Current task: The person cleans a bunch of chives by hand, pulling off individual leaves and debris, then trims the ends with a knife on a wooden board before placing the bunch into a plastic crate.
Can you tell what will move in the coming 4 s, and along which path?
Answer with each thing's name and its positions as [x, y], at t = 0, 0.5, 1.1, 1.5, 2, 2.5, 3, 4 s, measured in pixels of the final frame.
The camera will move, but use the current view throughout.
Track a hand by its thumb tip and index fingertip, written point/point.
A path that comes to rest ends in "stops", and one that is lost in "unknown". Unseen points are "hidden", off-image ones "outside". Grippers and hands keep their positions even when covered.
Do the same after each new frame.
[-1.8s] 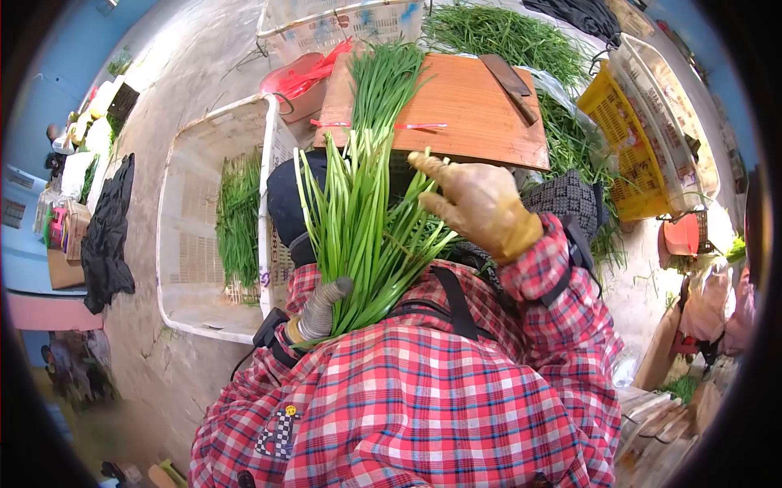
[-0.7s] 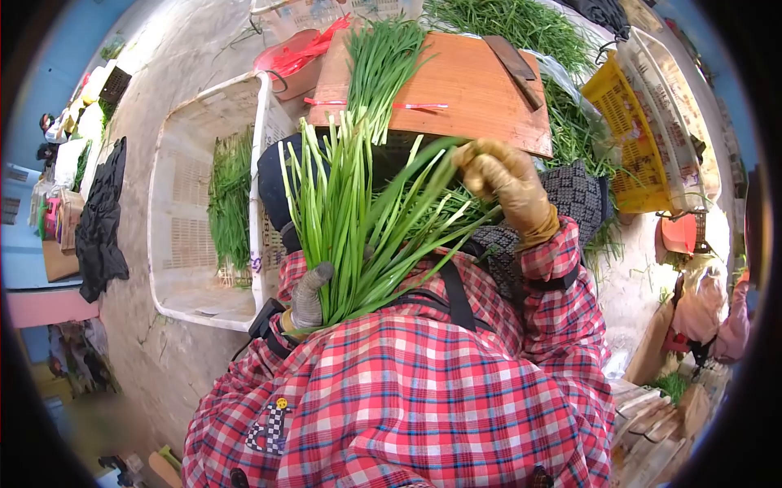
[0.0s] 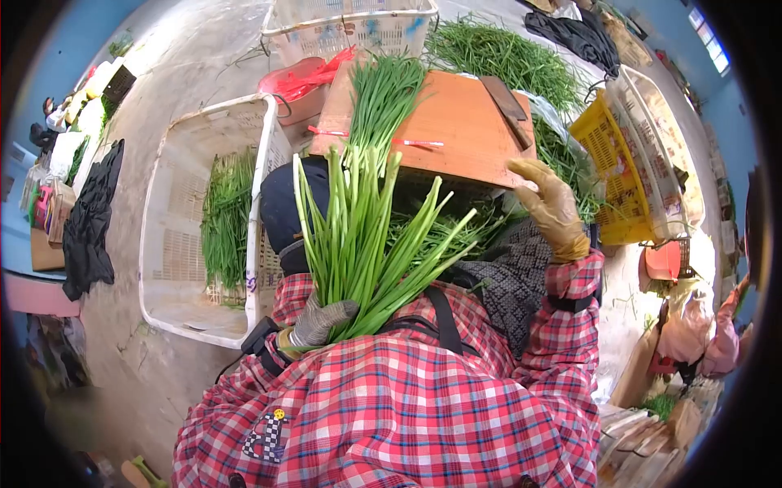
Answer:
bunch of green chives with clean white stems: [363, 250] [373, 246] [372, 254] [368, 253] [364, 253] [363, 254] [370, 254] [391, 255]
left hand: [350, 308]/[352, 276] [362, 309]/[363, 281] [328, 290]/[357, 277] unknown
right hand: [521, 196]/[516, 168] [429, 207]/[417, 194] [467, 193]/[461, 188] [603, 175]/[597, 166] [421, 228]/[438, 222] [432, 311]/[434, 307] [427, 211]/[423, 198] [442, 193]/[436, 194]

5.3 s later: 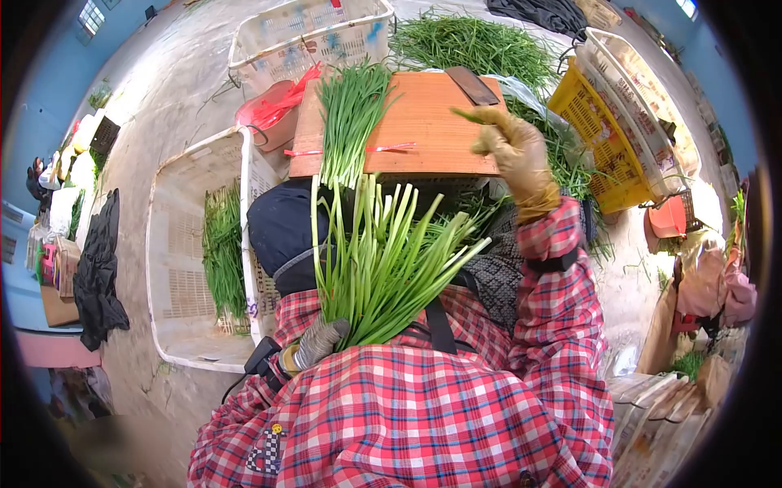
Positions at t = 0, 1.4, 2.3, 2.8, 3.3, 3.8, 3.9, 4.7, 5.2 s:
left hand: [347, 322]/[359, 302] [357, 321]/[364, 305] [363, 323]/[370, 301] [369, 322]/[373, 299] [342, 304]/[368, 298] [348, 314]/[368, 293] [350, 313]/[368, 296] [351, 307]/[367, 305] [341, 300]/[370, 298]
right hand: [482, 134]/[469, 123] [542, 115]/[543, 94] [448, 217]/[437, 206] [493, 192]/[473, 169] [375, 217]/[362, 198] [368, 193]/[329, 163] [366, 201]/[319, 169] [384, 172]/[380, 171] [591, 98]/[586, 67]

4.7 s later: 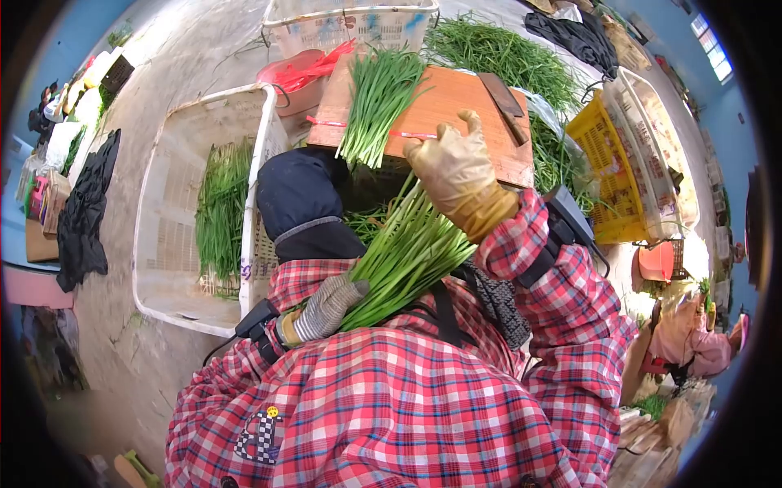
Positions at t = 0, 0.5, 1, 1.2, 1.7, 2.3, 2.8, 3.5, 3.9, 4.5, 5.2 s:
bunch of green chives with clean white stems: [407, 253] [414, 246] [404, 268] [402, 266] [392, 246] [394, 257] [378, 246] [372, 248] [371, 252] [355, 258] [382, 260]
left hand: [366, 283]/[379, 284] [358, 274]/[382, 277] [365, 300]/[371, 290] [364, 289]/[376, 277] [347, 265]/[366, 268] [362, 296]/[374, 277] [340, 255]/[367, 260] [334, 255]/[362, 257] [321, 249]/[350, 253] [318, 250]/[348, 252] [352, 275]/[372, 268]
right hand: [426, 155]/[422, 153] [621, 134]/[623, 106] [376, 231]/[378, 199] [339, 253]/[349, 232] [584, 185]/[578, 164] [360, 227]/[371, 220] [450, 285]/[448, 273] [394, 234]/[406, 241] [432, 278]/[431, 290] [358, 272]/[362, 261] [575, 227]/[577, 220]

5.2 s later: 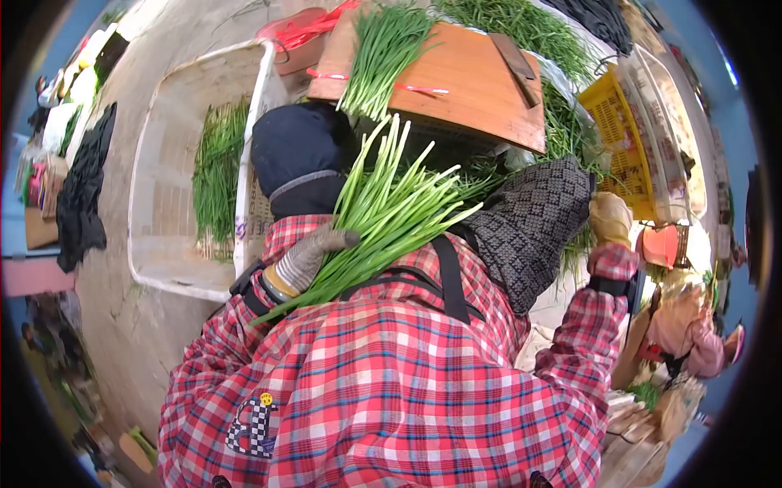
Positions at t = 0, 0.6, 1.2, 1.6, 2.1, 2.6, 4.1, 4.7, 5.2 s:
bunch of green chives with clean white stems: [385, 213] [371, 207] [364, 202] [361, 201] [363, 204] [388, 190] [677, 85] [581, 159] [557, 13]
left hand: [351, 229]/[373, 223] [327, 222]/[354, 218] [316, 224]/[343, 218] [322, 227]/[346, 224] [327, 226]/[351, 224] [334, 259]/[345, 208] [358, 229]/[376, 216] [391, 213]/[409, 218] [498, 15]/[552, 61]
right hand: [590, 194]/[592, 187] [422, 224]/[418, 206] [430, 251]/[430, 247] [395, 226]/[392, 206] [430, 203]/[429, 213] [475, 210]/[424, 147] unknown

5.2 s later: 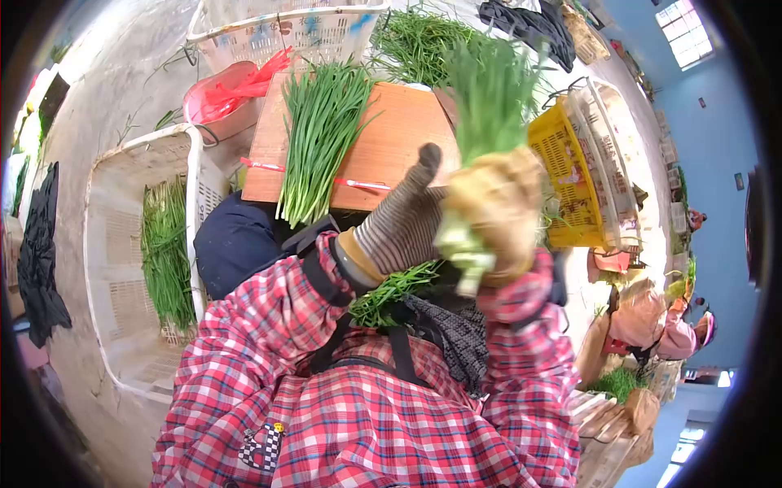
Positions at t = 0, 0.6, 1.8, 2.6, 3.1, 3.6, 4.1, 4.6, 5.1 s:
bunch of green chives with clean white stems: [489, 140] [401, 187] [405, 187] [422, 201] [423, 199] [416, 101] [352, 127] [342, 142] [334, 141]
left hand: [423, 153]/[478, 190] [390, 222]/[416, 225] [403, 251]/[410, 253] [409, 261]/[408, 258] [415, 271]/[416, 257] [366, 221]/[348, 169] [353, 192]/[332, 170] [272, 178]/[270, 167] [309, 188]/[292, 170]
right hand: [462, 205]/[450, 185] [370, 328]/[361, 318] [408, 265]/[405, 261] [415, 240]/[421, 224] [421, 242]/[418, 226] [400, 148]/[388, 125] [358, 172]/[365, 167] [333, 174]/[338, 168] [338, 181]/[339, 176]

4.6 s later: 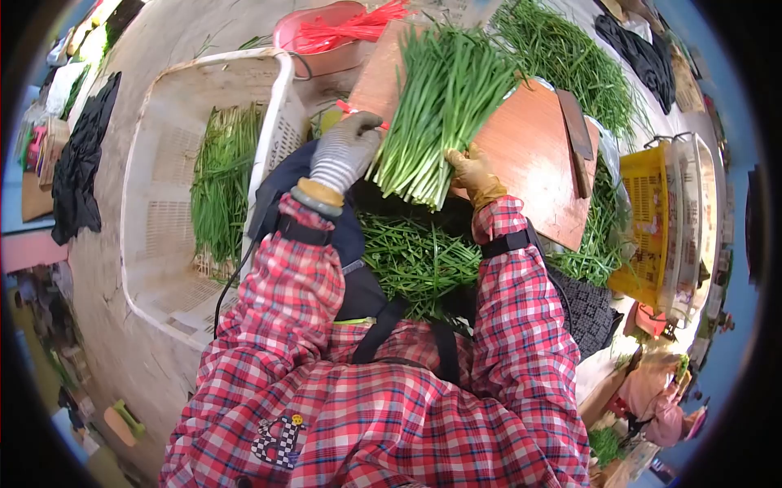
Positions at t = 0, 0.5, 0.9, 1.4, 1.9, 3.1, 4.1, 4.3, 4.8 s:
left hand: [378, 136]/[376, 122] [415, 158]/[398, 131] [222, 147]/[223, 136] [268, 128]/[236, 124] [286, 150]/[263, 136] [269, 163]/[254, 150] [272, 157]/[249, 142] [275, 157]/[259, 146] [281, 169]/[269, 155]
right hand: [444, 150]/[448, 144] [445, 158]/[445, 152] [447, 159]/[448, 152] [459, 168]/[463, 151] [458, 167]/[463, 150] [460, 170]/[464, 152] [459, 168]/[460, 146] [458, 167]/[458, 145] [458, 170]/[464, 149]

